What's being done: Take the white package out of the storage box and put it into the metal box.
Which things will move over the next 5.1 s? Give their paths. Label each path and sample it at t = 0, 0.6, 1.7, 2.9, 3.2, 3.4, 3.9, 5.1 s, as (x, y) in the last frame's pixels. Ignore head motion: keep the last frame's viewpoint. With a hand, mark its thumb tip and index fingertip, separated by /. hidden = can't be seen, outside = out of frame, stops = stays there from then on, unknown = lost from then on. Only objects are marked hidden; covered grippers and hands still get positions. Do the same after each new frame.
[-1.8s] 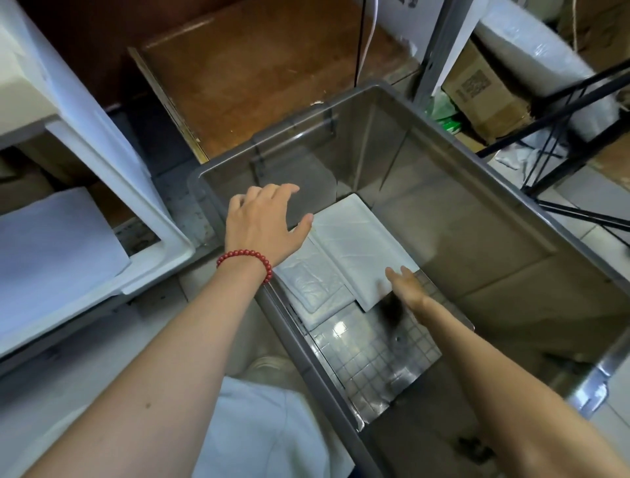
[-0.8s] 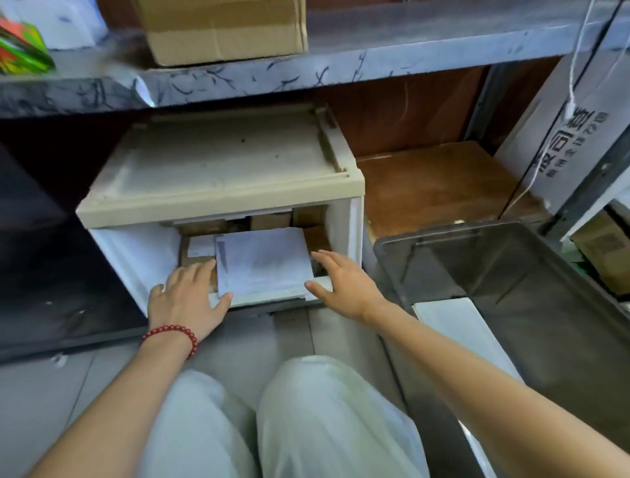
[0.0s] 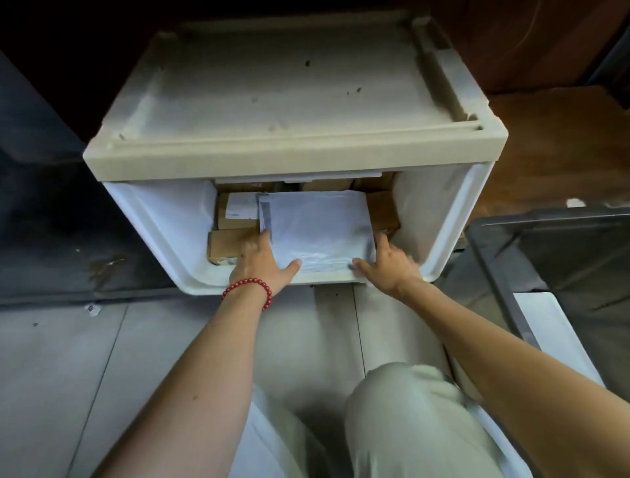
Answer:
white plastic mailer with label: (317, 231) (326, 249) (366, 320) outside (628, 443) (599, 465) outside hidden
left hand: (299, 259)/(268, 229) (290, 290)/(265, 246) (271, 321)/(262, 318) outside outside/(627, 340) (615, 364)/(601, 332) (595, 340)/(583, 321) (256, 286)/(230, 250)
right hand: (354, 258)/(376, 236) (386, 279)/(393, 249) (465, 359)/(489, 339) outside outside outside outside/(615, 455) (377, 291)/(393, 255)

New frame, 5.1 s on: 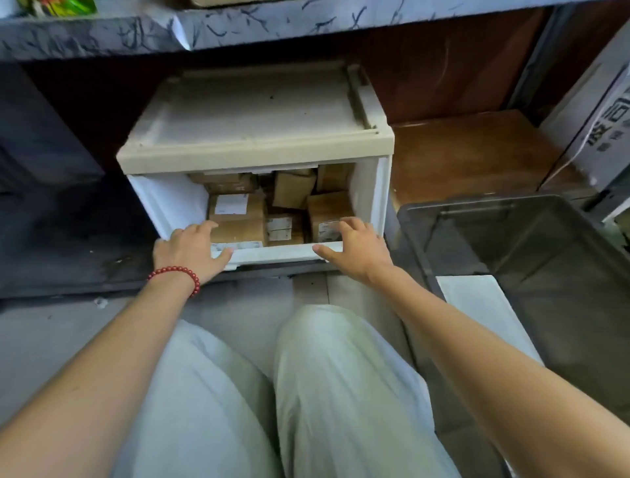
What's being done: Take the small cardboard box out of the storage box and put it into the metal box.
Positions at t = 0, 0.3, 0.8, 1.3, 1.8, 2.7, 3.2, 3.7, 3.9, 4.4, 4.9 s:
small flat taped cardboard box: (237, 234) (237, 234) (237, 234) (231, 227) (238, 226) (237, 216) (212, 223) (207, 236) (207, 238) (212, 226) (213, 219)
left hand: (232, 245)/(214, 222) (230, 244)/(212, 220) (234, 238)/(212, 220) (232, 243)/(207, 221) (240, 243)/(214, 224) (241, 228)/(210, 218) (219, 240)/(196, 229) (192, 257)/(176, 243) (187, 252)/(159, 240) (202, 236)/(178, 222) (204, 231)/(179, 214)
right hand: (315, 243)/(331, 224) (266, 228)/(284, 207) (254, 242)/(270, 224) (248, 237)/(260, 232) (255, 235)/(275, 226) (257, 227)/(275, 210) (254, 240)/(264, 200) (258, 247)/(258, 202) (252, 249)/(260, 201) (258, 222)/(264, 212) (254, 211)/(274, 193)

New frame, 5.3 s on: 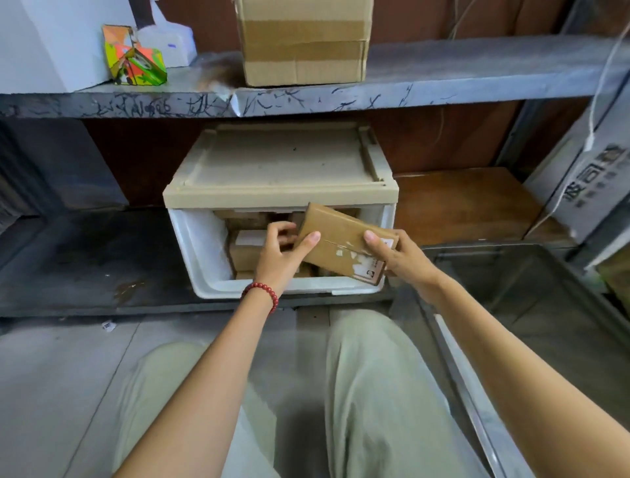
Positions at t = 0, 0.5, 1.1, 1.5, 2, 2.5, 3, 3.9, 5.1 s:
small flat taped cardboard box: (346, 244) (542, 272) (535, 360) (484, 427) (474, 457) (485, 462) stops
left hand: (316, 234)/(298, 227) (508, 255)/(490, 238) (509, 340)/(496, 327) (486, 317)/(477, 304) (487, 314)/(479, 304) (438, 292)/(428, 275) (334, 264)/(322, 248) (251, 268)/(236, 245) (248, 259)/(221, 245)
right hand: (362, 233)/(361, 243) (537, 294)/(538, 298) (513, 358)/(522, 342) (466, 422)/(478, 404) (465, 455)/(472, 451) (473, 334)/(478, 329) (389, 266)/(392, 258) (277, 261)/(284, 240) (270, 253)/(282, 242)

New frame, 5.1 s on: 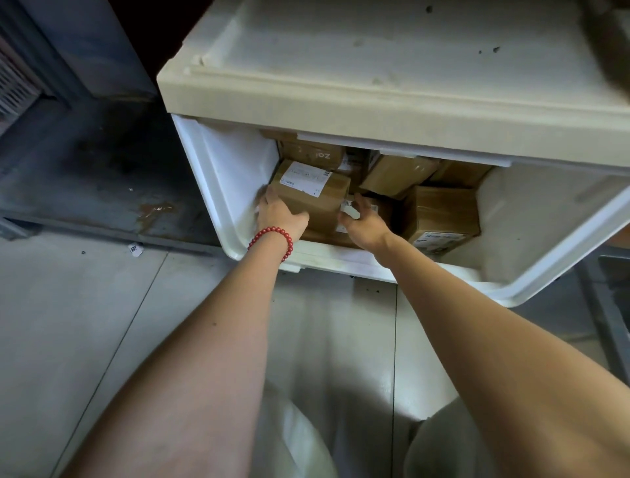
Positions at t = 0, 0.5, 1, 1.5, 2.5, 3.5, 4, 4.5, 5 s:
small cardboard box with white label: (309, 194) (333, 202) (325, 233) (334, 278) (358, 277) outside outside outside outside
left hand: (303, 212)/(266, 183) (318, 205)/(291, 190) (301, 231)/(279, 211) (276, 268)/(237, 258) (326, 284)/(282, 227) outside outside outside outside
right hand: (338, 209)/(357, 191) (359, 197)/(368, 189) (361, 227)/(374, 220) (390, 284)/(408, 238) (388, 285)/(411, 234) outside outside outside outside

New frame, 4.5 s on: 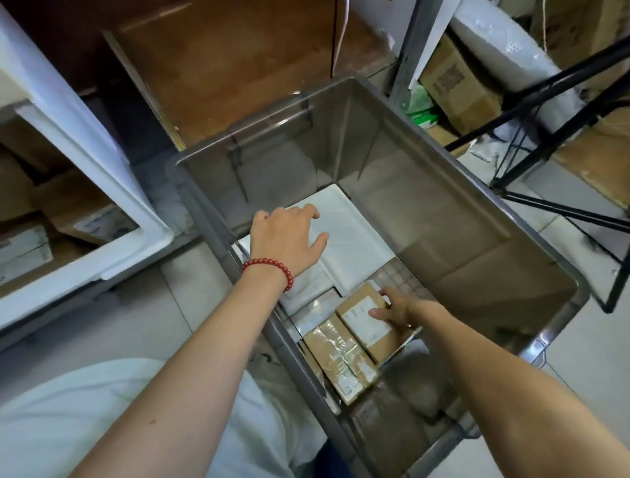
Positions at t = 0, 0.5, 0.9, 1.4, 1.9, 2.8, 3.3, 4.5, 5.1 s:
small cardboard box with white label: (374, 322) (380, 334) stops
cardboard box with scribbled label: (84, 209) (84, 209) (84, 209) (84, 209) (84, 209) (76, 205) (75, 208) outside outside
left hand: (325, 225)/(315, 209) (294, 219)/(281, 208) (185, 239)/(171, 223) outside outside outside outside outside outside
right hand: (367, 312)/(378, 294) (377, 325)/(382, 303) (296, 246)/(307, 224) outside/(17, 250) outside (35, 229)/(73, 170) (44, 235)/(77, 173) outside outside

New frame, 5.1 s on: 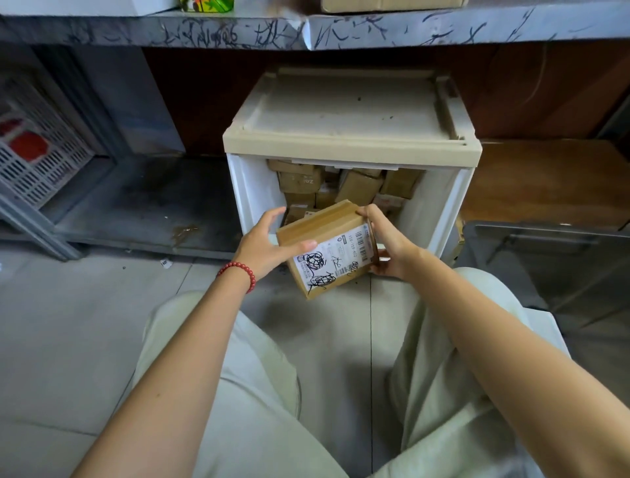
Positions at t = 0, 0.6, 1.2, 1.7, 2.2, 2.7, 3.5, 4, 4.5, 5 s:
cardboard box with scribbled label: (328, 248) (323, 234) (329, 237) (330, 219) (522, 228) outside outside outside outside hidden
left hand: (315, 240)/(286, 206) (296, 221)/(289, 221) (318, 230)/(295, 203) (322, 231)/(292, 202) (497, 193)/(465, 175) outside (597, 327)/(597, 309) (559, 314)/(553, 295) (502, 253)/(493, 230) (343, 224)/(335, 204)
right hand: (356, 212)/(356, 234) (359, 199)/(343, 217) (365, 203)/(358, 223) (362, 203)/(368, 207) (516, 206)/(501, 192) outside (610, 451)/outside (626, 431)/outside (559, 263)/(583, 249) (384, 224)/(408, 200)

